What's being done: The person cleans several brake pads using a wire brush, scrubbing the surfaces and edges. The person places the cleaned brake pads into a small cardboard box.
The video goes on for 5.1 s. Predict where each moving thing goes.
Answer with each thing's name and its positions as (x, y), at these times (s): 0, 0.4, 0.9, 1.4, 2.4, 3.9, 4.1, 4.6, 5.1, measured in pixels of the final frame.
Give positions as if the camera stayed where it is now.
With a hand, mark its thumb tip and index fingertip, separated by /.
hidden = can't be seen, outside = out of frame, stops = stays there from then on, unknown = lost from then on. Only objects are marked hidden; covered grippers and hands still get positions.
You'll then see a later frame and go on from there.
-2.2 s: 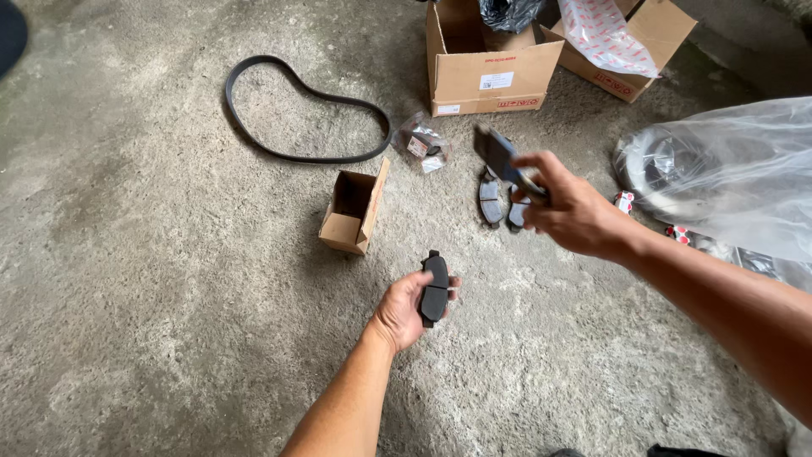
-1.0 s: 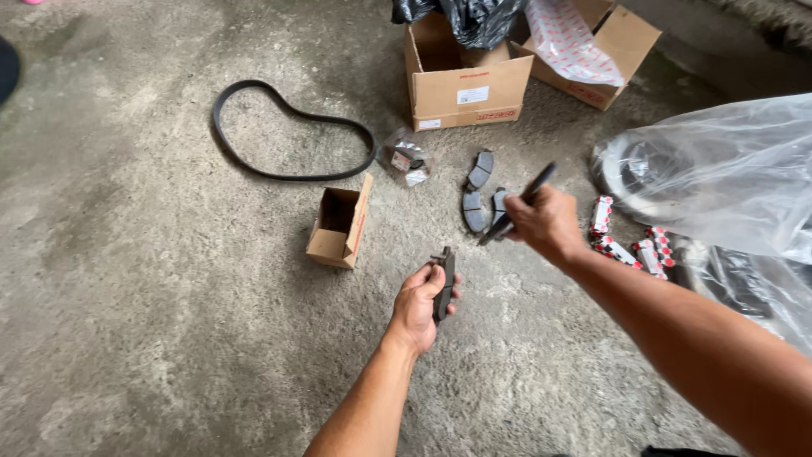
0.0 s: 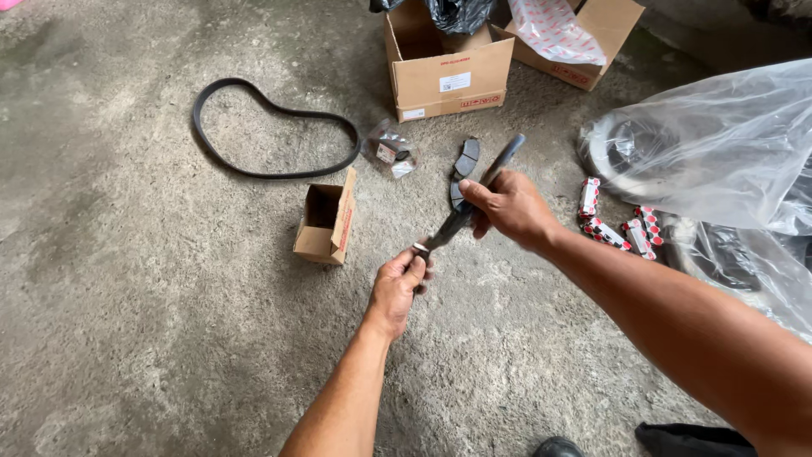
dark gray brake pad: (420, 263) (417, 266) (406, 274) (390, 283) (386, 284) (396, 282) (397, 290) (394, 281) (396, 269)
dark-handled brush: (477, 193) (493, 179) (495, 195) (424, 267) (461, 264) (511, 303) (452, 285) (476, 234) (448, 309)
left hand: (423, 260)/(429, 244) (416, 258)/(426, 241) (407, 258)/(410, 242) (377, 264)/(381, 249) (372, 261)/(390, 257) (373, 251)/(393, 257) (384, 253)/(406, 262) (383, 242)/(396, 260) (377, 231)/(397, 249)
right hand: (471, 182)/(474, 203) (488, 165)/(487, 188) (488, 184)/(485, 201) (416, 282)/(415, 275) (445, 279)/(427, 256) (493, 306)/(459, 293) (447, 294)/(423, 277) (465, 243)/(451, 223) (430, 297)/(413, 277)

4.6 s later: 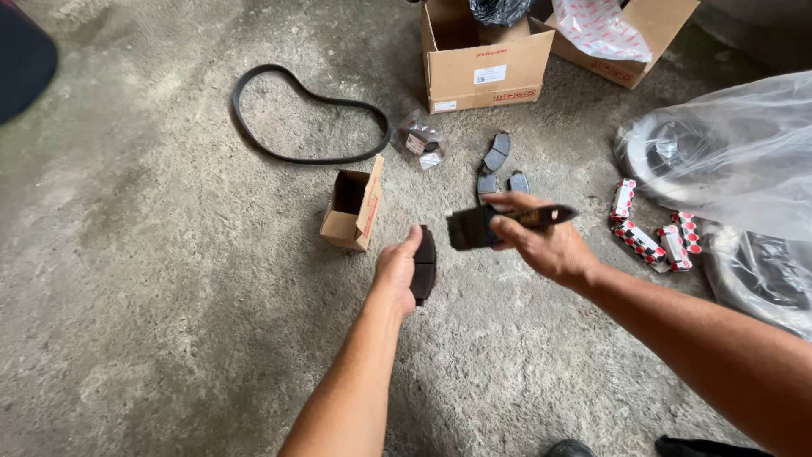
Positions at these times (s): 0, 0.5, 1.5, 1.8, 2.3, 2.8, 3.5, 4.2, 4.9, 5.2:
dark gray brake pad: (424, 264) (426, 252) (431, 260) (421, 252) (412, 249) (407, 239) (424, 254) (423, 266) (437, 270) (441, 268)
dark-handled brush: (510, 222) (475, 293) (488, 224) (487, 221) (475, 320) (474, 245) (541, 184) (509, 255) (482, 271) (493, 241)
left hand: (415, 225)/(426, 244) (410, 213)/(429, 233) (418, 215)/(438, 232) (404, 217)/(410, 231) (394, 226)/(401, 228) (389, 223)/(395, 226) (409, 225)/(413, 228) (404, 223)/(438, 226) (419, 230)/(442, 239) (422, 225)/(446, 241)
right hand: (498, 231)/(485, 209) (458, 279)/(443, 259) (481, 234)/(463, 215) (466, 240)/(454, 220) (463, 303)/(446, 291) (459, 242)/(467, 231) (520, 183)/(520, 175) (484, 268)/(466, 251) (462, 272)/(459, 271) (480, 253)/(477, 234)

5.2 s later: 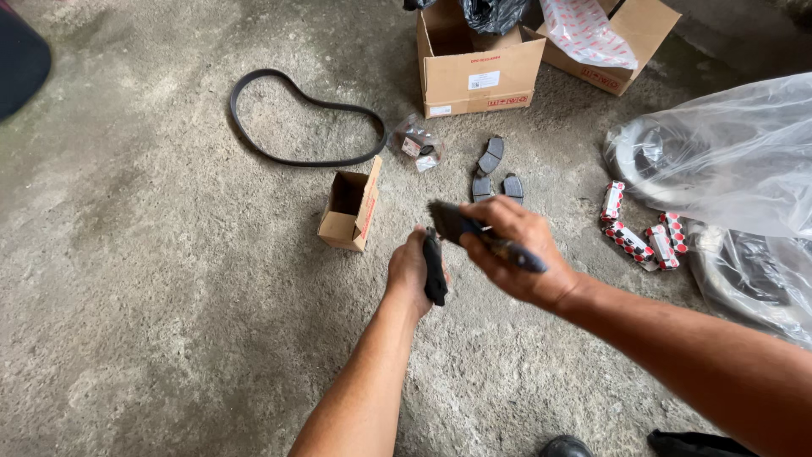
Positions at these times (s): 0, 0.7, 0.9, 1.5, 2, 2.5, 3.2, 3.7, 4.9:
dark gray brake pad: (434, 267) (433, 279) (433, 283) (408, 251) (405, 246) (412, 263) (429, 260) (451, 268) (449, 278)
dark-handled brush: (486, 237) (477, 236) (470, 246) (485, 284) (471, 273) (500, 234) (495, 274) (493, 233) (488, 268)
left hand: (416, 225)/(438, 240) (418, 235)/(438, 258) (419, 234)/(443, 255) (384, 214)/(418, 217) (379, 208)/(412, 213) (390, 233)/(417, 244) (449, 283)/(432, 241) (438, 276)/(451, 253) (457, 296)/(459, 256)
right hand: (473, 248)/(470, 231) (461, 243)/(454, 229) (462, 243)/(457, 236) (463, 276)/(455, 265) (455, 274)/(447, 259) (487, 241)/(470, 220) (487, 283)/(475, 271) (477, 241)/(470, 220) (473, 279)/(465, 276)

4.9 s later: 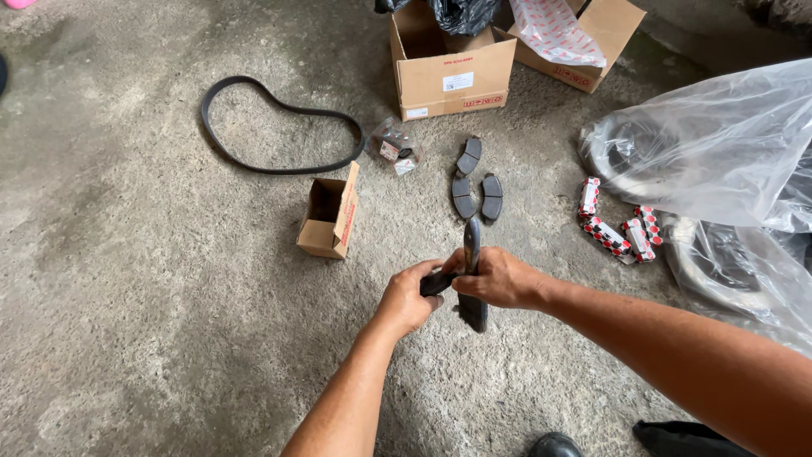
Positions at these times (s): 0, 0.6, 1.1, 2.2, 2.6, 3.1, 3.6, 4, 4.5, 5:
dark gray brake pad: (434, 283) (399, 285) (390, 266) (418, 268) (392, 251) (391, 254) (404, 256) (409, 260) stops
dark-handled brush: (472, 272) (434, 292) (489, 241) (494, 200) (465, 273) (468, 286) (494, 236) (476, 271) (476, 262) (488, 258)
left hand: (443, 301)/(443, 260) (392, 266)/(392, 261) (377, 244)/(394, 236) (408, 238)/(423, 227) (373, 224)/(388, 212) (377, 228)/(388, 215) (382, 220)/(415, 213) (383, 220)/(420, 217) (391, 223)/(425, 226) (391, 213)/(428, 217)
right hand: (458, 284)/(450, 281) (427, 306)/(416, 288) (462, 237)/(455, 235) (459, 209)/(462, 198) (443, 299)/(427, 280) (453, 276)/(432, 257) (452, 251)/(454, 241) (443, 280)/(430, 254) (438, 270)/(431, 248) (451, 263)/(445, 236)

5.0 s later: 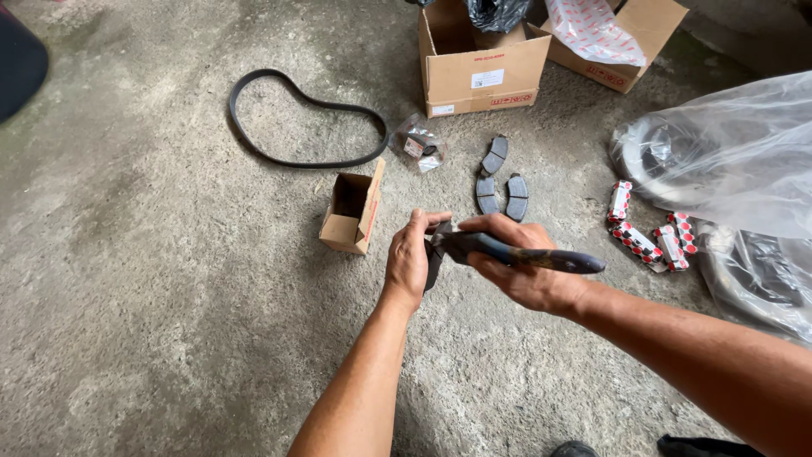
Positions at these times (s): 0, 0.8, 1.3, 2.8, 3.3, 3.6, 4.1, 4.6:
dark gray brake pad: (434, 259) (431, 256) (433, 247) (421, 238) (383, 214) (374, 234) (487, 269) (428, 259)
dark-handled brush: (514, 255) (505, 254) (495, 262) (523, 256) (499, 291) (493, 283) (506, 261) (516, 237)
small cardboard box: (351, 209) (351, 209) (351, 209) (351, 209) (351, 209) (354, 199) (461, 231) (474, 231)
left hand: (415, 206)/(452, 211) (396, 200)/(444, 204) (402, 201)/(447, 206) (375, 185)/(434, 191) (397, 188)/(404, 193) (396, 229)/(378, 213) (497, 283)/(488, 269) (430, 242)/(430, 225)
right hand: (476, 259)/(470, 231) (471, 259)/(460, 236) (464, 259)/(455, 242) (495, 256)/(493, 250) (497, 296)/(490, 290) (500, 288)/(476, 276) (503, 270)/(469, 232) (510, 249)/(503, 230)

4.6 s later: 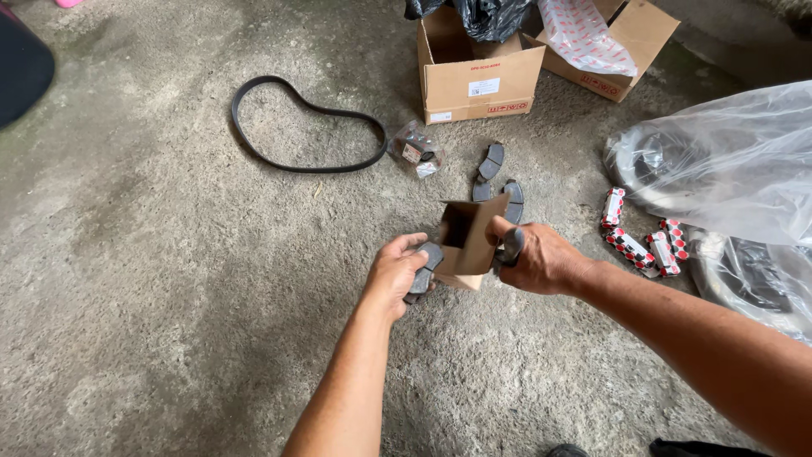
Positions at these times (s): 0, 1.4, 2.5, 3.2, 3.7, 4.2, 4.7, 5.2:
dark gray brake pad: (424, 269) (422, 270) (410, 282) (410, 292) (410, 280) (415, 292) (420, 304) (423, 304)
dark-handled brush: (510, 248) (488, 294) (480, 293) (472, 293) (470, 298) (480, 303) (483, 319) (488, 322)
small cardboard box: (468, 241) (439, 286) (438, 290) (432, 290) (435, 295) (442, 299) (432, 305) (435, 303)
left hand: (426, 252)/(426, 235) (422, 278)/(425, 257) (408, 296)/(399, 275) (404, 315)/(403, 296) (432, 309)/(422, 304) (421, 316)/(420, 306) (394, 333)/(392, 327) (416, 297)/(415, 293)
right hand: (504, 260)/(496, 241) (500, 307)/(481, 296) (500, 310)/(480, 297) (495, 312)/(474, 300) (492, 319)/(472, 304) (500, 325)/(483, 310) (504, 333)/(478, 293) (504, 338)/(480, 299)

